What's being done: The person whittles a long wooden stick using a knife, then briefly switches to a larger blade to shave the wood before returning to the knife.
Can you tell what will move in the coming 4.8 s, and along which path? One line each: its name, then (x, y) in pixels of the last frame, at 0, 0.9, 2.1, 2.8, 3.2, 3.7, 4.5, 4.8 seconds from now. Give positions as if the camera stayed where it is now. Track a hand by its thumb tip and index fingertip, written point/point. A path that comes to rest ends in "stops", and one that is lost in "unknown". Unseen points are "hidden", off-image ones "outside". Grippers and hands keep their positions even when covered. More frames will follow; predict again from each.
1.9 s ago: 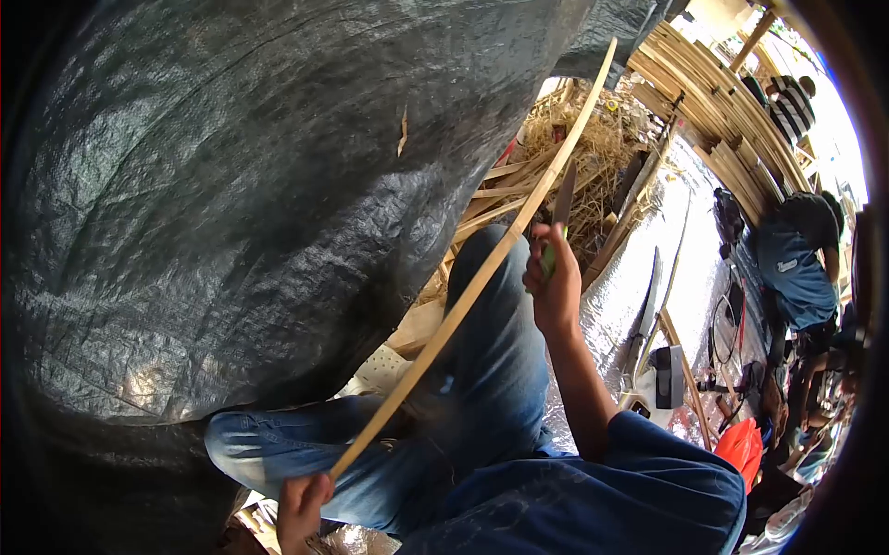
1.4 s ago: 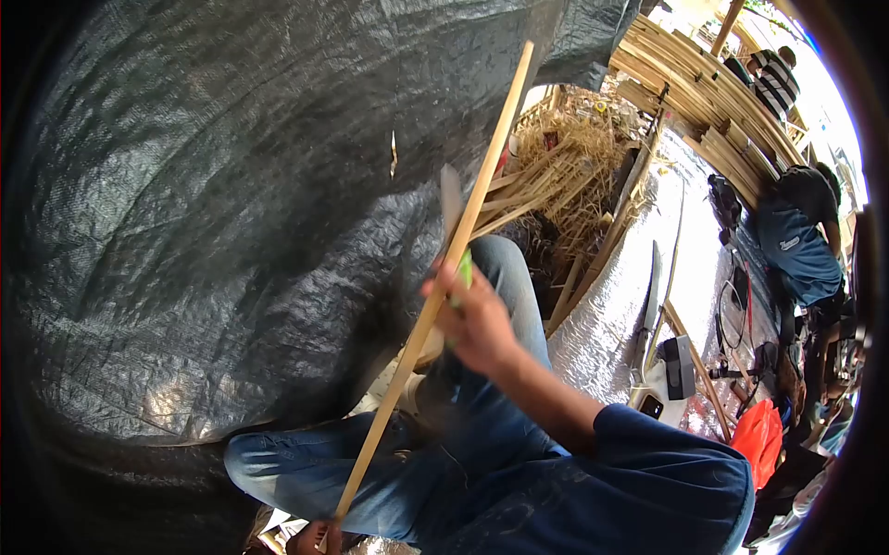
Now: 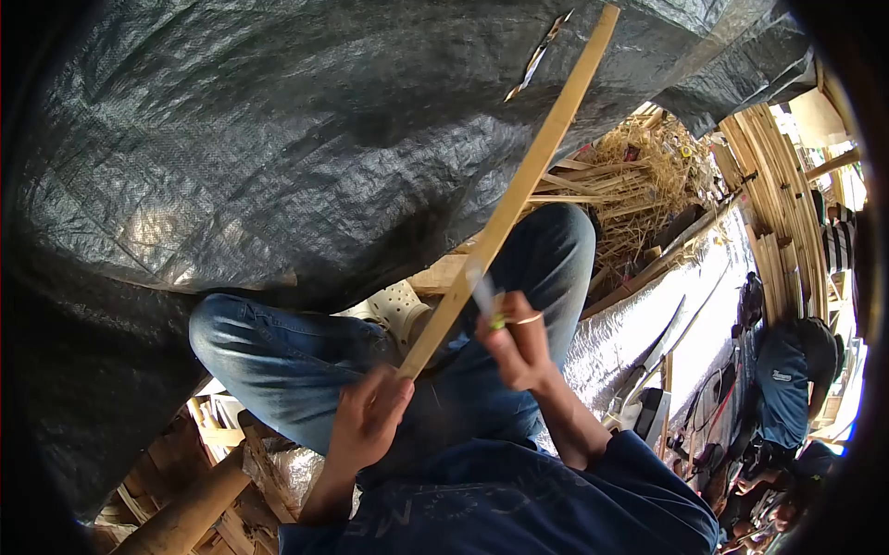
long bamboo strip: (479, 261) (488, 289) (460, 271) (456, 264) (462, 251) (467, 238) (449, 316) (462, 281)
green-handled knife: (488, 305) (554, 215) (509, 261) (558, 215) (568, 192) (569, 191) (656, 212) (647, 214)
left hand: (403, 379)/(406, 387) (424, 364)/(439, 373) (455, 271)/(440, 301) (442, 264)/(428, 299) (436, 263)/(429, 297) (451, 262)/(450, 236) (322, 381)/(312, 371) (352, 336)/(342, 327)
right hand: (487, 333)/(485, 318) (524, 221)/(499, 222) (478, 270)/(468, 283) (532, 221)/(529, 219) (547, 190)/(544, 193) (555, 190)/(531, 195) (664, 196)/(654, 189) (656, 205)/(645, 211)

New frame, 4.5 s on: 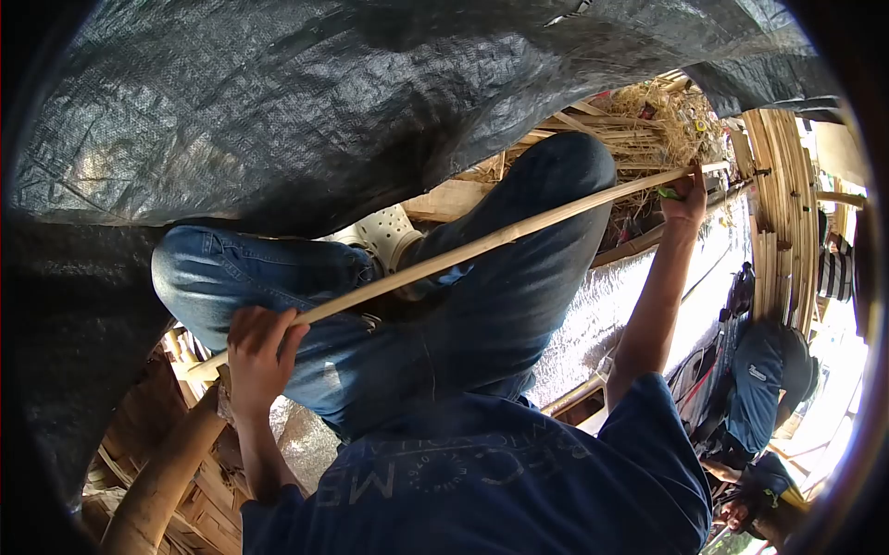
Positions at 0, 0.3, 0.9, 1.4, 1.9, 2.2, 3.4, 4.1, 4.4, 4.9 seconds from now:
long bamboo strip: (458, 255) (481, 217) (506, 201) (457, 221) (403, 225) (390, 227) (394, 214) stops
green-handled knife: (685, 180) (682, 180) (629, 188) (517, 225) (525, 204) (425, 225) (424, 216) (468, 198) (499, 181) (474, 199)
left hand: (304, 327)/(292, 315) (342, 275)/(330, 263) (368, 259)/(351, 249) (258, 276)/(248, 287) (335, 259)/(317, 250) (322, 226)/(315, 253) (316, 211)/(313, 247) (317, 212)/(313, 247) (315, 215)/(312, 249) (315, 218)/(308, 257)
right hand: (696, 166)/(686, 156) (693, 175)/(679, 177) (631, 191)/(625, 214) (521, 234)/(498, 249) (518, 220)/(492, 235) (429, 251)/(432, 268) (424, 240)/(419, 262) (460, 221)/(453, 256) (456, 212)/(447, 243) (455, 227)/(449, 254)

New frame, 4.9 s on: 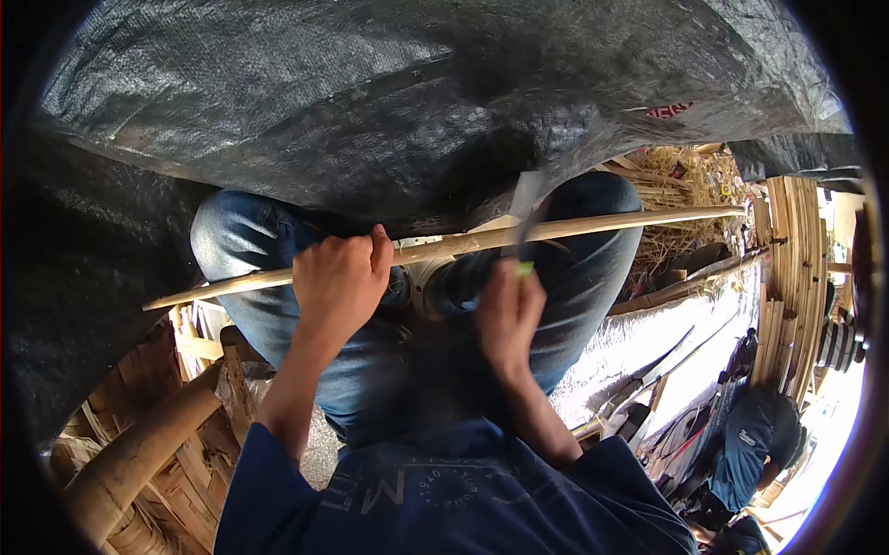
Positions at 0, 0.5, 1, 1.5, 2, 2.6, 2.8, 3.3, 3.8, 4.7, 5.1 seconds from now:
long bamboo strip: (447, 247) (442, 248) (452, 244) (452, 247) (453, 245) (466, 241) (460, 244) (456, 254) (473, 250) (483, 248) (482, 244)
green-handled knife: (524, 241) (459, 252) (495, 248) (496, 245) (535, 239) (445, 272) (535, 241) (569, 248) (563, 259) (607, 251) (588, 242)
left hand: (375, 231)/(360, 266) (381, 234)/(363, 262) (379, 231)/(358, 261) (379, 228)/(361, 266) (379, 228)/(361, 266) (385, 227)/(367, 260) (408, 257)/(384, 262) (410, 265)/(388, 261) (404, 263)/(384, 256) (399, 265)/(382, 256) (333, 280)/(321, 265)
right hand: (503, 264)/(492, 287) (453, 282)/(444, 296) (488, 269)/(479, 299) (474, 273)/(472, 287) (510, 259)/(494, 284) (462, 289)/(453, 314) (535, 259)/(520, 287) (540, 276)/(529, 289) (564, 277)/(544, 300) (551, 300)/(552, 286) (587, 254)/(575, 279)

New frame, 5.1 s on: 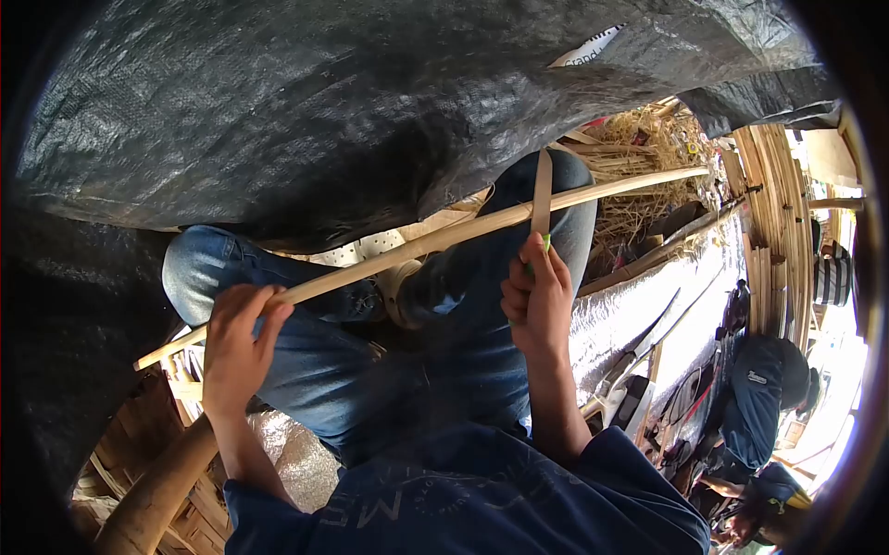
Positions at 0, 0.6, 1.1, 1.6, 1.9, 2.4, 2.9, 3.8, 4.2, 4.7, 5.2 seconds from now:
long bamboo strip: (431, 243) (396, 263) (410, 249) (410, 250) (408, 251) (403, 252) (403, 254) (409, 249) (414, 246) (416, 247) (410, 253)
green-handled knife: (540, 222) (422, 269) (372, 291) (409, 271) (372, 295) (436, 261) (417, 260) (502, 222) (415, 265) (470, 248) (476, 243)
left hand: (290, 303)/(277, 290) (290, 304)/(278, 296) (292, 298)/(280, 293) (298, 295)/(284, 296) (298, 295)/(284, 295) (301, 297)/(283, 297) (303, 298)/(284, 293) (307, 297)/(286, 288) (302, 296)/(292, 283) (302, 301)/(295, 285) (311, 309)/(303, 286)
right hand: (541, 235)/(533, 262) (451, 291)/(452, 298) (416, 300)/(412, 309) (441, 275)/(438, 295) (402, 304)/(405, 310) (442, 276)/(435, 305) (436, 278)/(433, 303) (464, 256)/(451, 285) (443, 271)/(437, 298) (464, 264)/(459, 290) (472, 260)/(460, 286)

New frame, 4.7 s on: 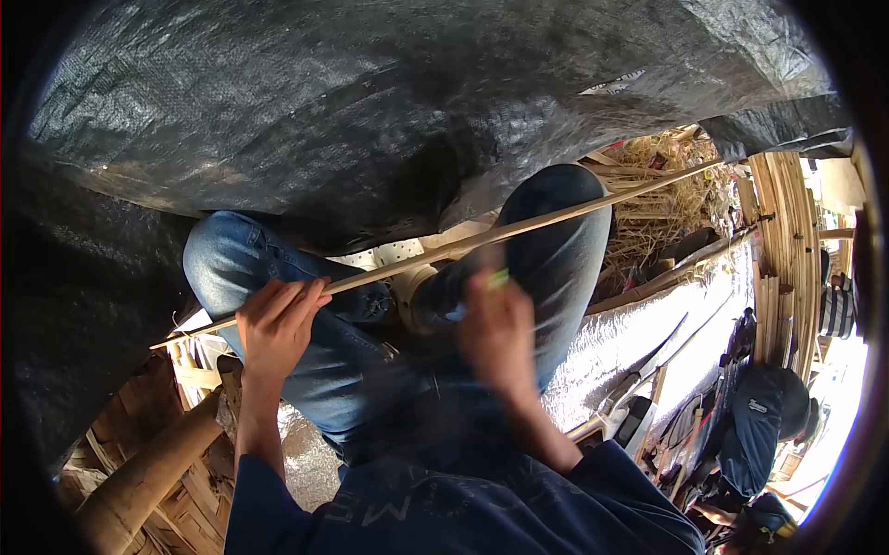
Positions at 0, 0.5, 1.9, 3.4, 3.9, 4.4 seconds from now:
long bamboo strip: (442, 253) (435, 258) (424, 268) (434, 268) (431, 270) (409, 277)
green-handled knife: (493, 258) (499, 254) (381, 298) (425, 281) (439, 276) (387, 292)
left hand: (326, 295)/(321, 279) (334, 305)/(329, 281) (292, 318)/(284, 296) stops
right hand: (487, 272)/(479, 297) (495, 269)/(481, 294) (399, 335)/(396, 327) (448, 303)/(436, 345) (462, 300)/(445, 340) (439, 300)/(431, 337)

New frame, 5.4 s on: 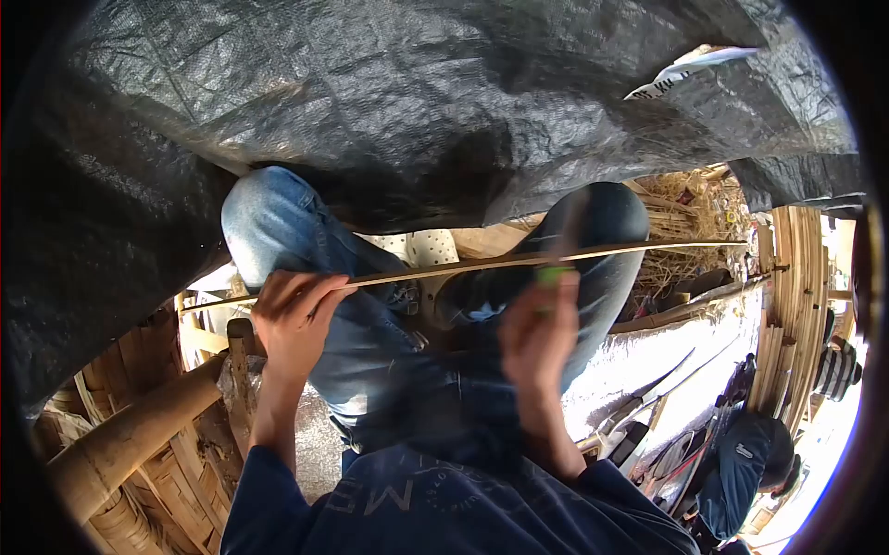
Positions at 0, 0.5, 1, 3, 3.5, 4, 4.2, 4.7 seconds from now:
long bamboo strip: (465, 266) (499, 261) (501, 258) (497, 268) (496, 277) (498, 280) (501, 280) (517, 270)
green-handled knife: (558, 255) (493, 265) (459, 281) (599, 255) (557, 270) (494, 299) (513, 288) (669, 275)
left hand: (346, 287)/(339, 276) (347, 285)/(340, 274) (348, 283)/(340, 267) (355, 295)/(342, 290) (358, 310)/(349, 294) (360, 310)/(346, 297) (360, 313)/(348, 301) (364, 296)/(359, 274)
right hand: (568, 277)/(539, 307) (467, 305)/(477, 308) (484, 321)/(495, 326) (608, 276)/(579, 299) (573, 290)/(538, 321) (530, 326)/(513, 331) (531, 309)/(511, 333) (667, 292)/(642, 297)

